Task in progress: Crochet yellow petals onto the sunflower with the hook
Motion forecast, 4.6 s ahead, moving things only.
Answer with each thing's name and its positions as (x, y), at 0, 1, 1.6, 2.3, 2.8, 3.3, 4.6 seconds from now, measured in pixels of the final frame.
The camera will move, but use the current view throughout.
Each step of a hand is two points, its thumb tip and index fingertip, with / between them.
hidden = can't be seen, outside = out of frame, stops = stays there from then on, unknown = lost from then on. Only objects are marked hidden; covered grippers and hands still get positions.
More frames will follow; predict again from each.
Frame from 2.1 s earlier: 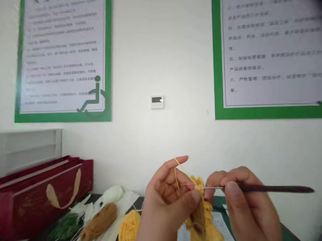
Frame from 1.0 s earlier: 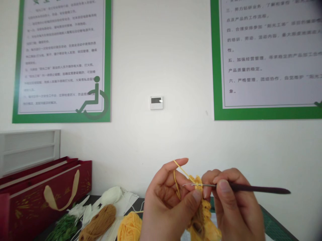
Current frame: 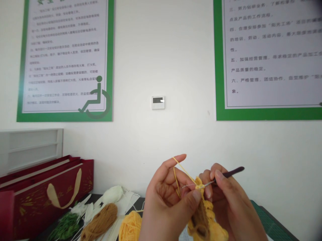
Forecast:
crocheted yellow sunflower: (203, 217) (207, 215) (210, 219) (203, 221) (202, 222) (202, 222) (201, 212)
dark-handled crochet hook: (219, 178) (218, 203) (223, 179) (245, 182) (261, 218) (247, 227) (231, 213)
left hand: (206, 189)/(185, 157) (215, 201)/(195, 159) (209, 193)/(196, 166) (210, 193)/(197, 168) (210, 191)/(197, 168) (212, 194)/(197, 167) (192, 183)/(187, 170)
right hand: (217, 171)/(215, 192) (215, 196)/(221, 202) (220, 174)/(214, 185) (236, 188)/(228, 187) (238, 209)/(233, 201) (228, 212)/(227, 207) (216, 201)/(212, 195)

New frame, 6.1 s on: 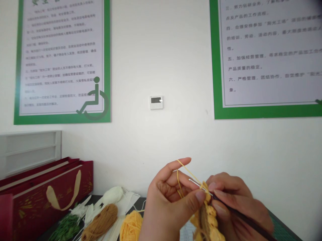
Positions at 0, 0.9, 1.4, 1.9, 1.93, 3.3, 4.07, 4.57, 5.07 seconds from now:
crocheted yellow sunflower: (206, 220) (200, 217) (198, 218) (202, 217) (201, 217) (199, 216) (199, 216) (198, 217) (206, 224)
dark-handled crochet hook: (232, 211) (258, 200) (216, 177) (246, 195) (244, 194) (226, 181) (225, 181) (224, 181) (214, 196)
left hand: (211, 191)/(190, 160) (196, 186)/(188, 162) (201, 184)/(192, 167) (205, 187)/(188, 158) (205, 187)/(188, 158) (203, 185)/(188, 158) (202, 185)/(186, 157) (202, 184)/(185, 156) (213, 193)/(195, 161)
right hand: (213, 199)/(216, 195) (230, 191)/(226, 190) (214, 170)/(213, 190) (217, 189)/(215, 186) (217, 188)/(215, 186) (212, 181)/(208, 182) (211, 180)/(206, 181) (212, 179)/(207, 181) (211, 200)/(218, 201)

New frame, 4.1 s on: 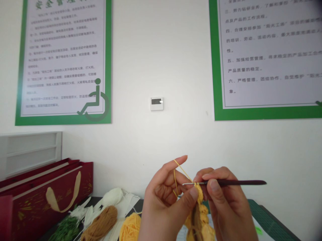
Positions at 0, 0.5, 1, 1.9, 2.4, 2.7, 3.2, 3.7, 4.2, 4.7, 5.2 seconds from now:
crocheted yellow sunflower: (199, 218) (198, 219) (206, 226) (209, 228) (203, 223) (209, 221) (209, 227) (204, 222) (201, 225) (201, 223) (204, 222)
dark-handled crochet hook: (225, 183) (224, 183) (214, 198) (218, 199) (228, 179) (234, 187) (250, 188) (232, 185) (241, 174) (259, 183) (265, 196)
left hand: (202, 186)/(186, 158) (202, 186)/(186, 158) (213, 194)/(195, 163) (218, 201)/(202, 169) (212, 199)/(202, 178) (211, 195)/(199, 168) (212, 205)/(203, 172) (212, 195)/(200, 170) (213, 196)/(200, 174) (211, 194)/(199, 174) (206, 191)/(196, 173)
right hand: (211, 181)/(206, 182) (212, 181)/(207, 182) (211, 202)/(218, 202) (215, 203)/(220, 203) (220, 176)/(219, 189) (213, 184)/(213, 185) (235, 186)/(229, 190) (214, 185)/(214, 186) (235, 179)/(229, 181) (234, 187)/(230, 184) (229, 191)/(231, 188)

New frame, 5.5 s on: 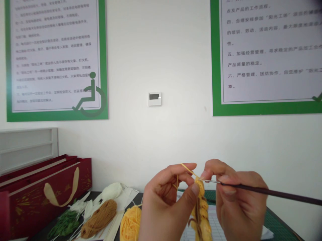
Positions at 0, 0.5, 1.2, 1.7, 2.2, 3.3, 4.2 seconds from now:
crocheted yellow sunflower: (201, 214) (202, 214) (207, 216) (200, 214) (189, 217) (196, 210) (208, 217)
dark-handled crochet hook: (262, 191) (254, 187) (216, 169) (219, 205) (244, 175) (218, 173) (259, 178)
left hand: (203, 183)/(194, 168) (201, 183)/(194, 167) (206, 187)/(205, 184) (209, 181)/(195, 162) (205, 189)/(197, 174) (201, 182)/(196, 169) (209, 185)/(219, 193)
right hand: (226, 185)/(228, 183) (223, 183)/(225, 181) (216, 173)/(212, 176) (205, 191)/(208, 195) (232, 176)/(226, 179) (210, 163)/(215, 185) (228, 166)/(236, 189)

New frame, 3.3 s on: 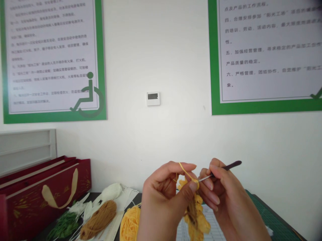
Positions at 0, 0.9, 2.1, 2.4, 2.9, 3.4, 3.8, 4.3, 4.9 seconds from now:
crocheted yellow sunflower: (194, 210) (207, 217) (200, 208) (201, 207) (208, 208) (196, 207) (199, 205) (193, 202) outside
dark-handled crochet hook: (217, 173) (258, 176) (223, 171) (228, 171) (232, 175) (222, 169) (227, 167) (211, 163) (210, 206)
left hand: (200, 182)/(194, 168) (208, 185)/(217, 193) (204, 182)/(195, 160) (207, 181)/(197, 162) (212, 183)/(197, 160) (205, 180)/(193, 162) (187, 163)/(192, 159) (202, 186)/(192, 165) (192, 204)/(192, 200)
right hand: (209, 162)/(214, 185) (227, 165)/(235, 188) (204, 168)/(204, 168) (206, 167)/(207, 168) (212, 170)/(213, 172) (211, 169)/(208, 170) (203, 164)/(202, 166) (195, 166)/(195, 169) (193, 206)/(190, 199)

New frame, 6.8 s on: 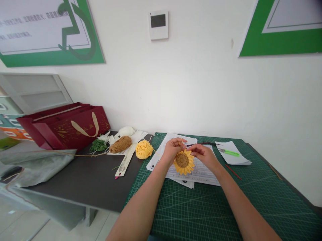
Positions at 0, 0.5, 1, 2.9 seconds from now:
right hand: (188, 151)/(188, 151) (188, 149)/(187, 145) (189, 148)/(188, 144) (187, 148)/(185, 145)

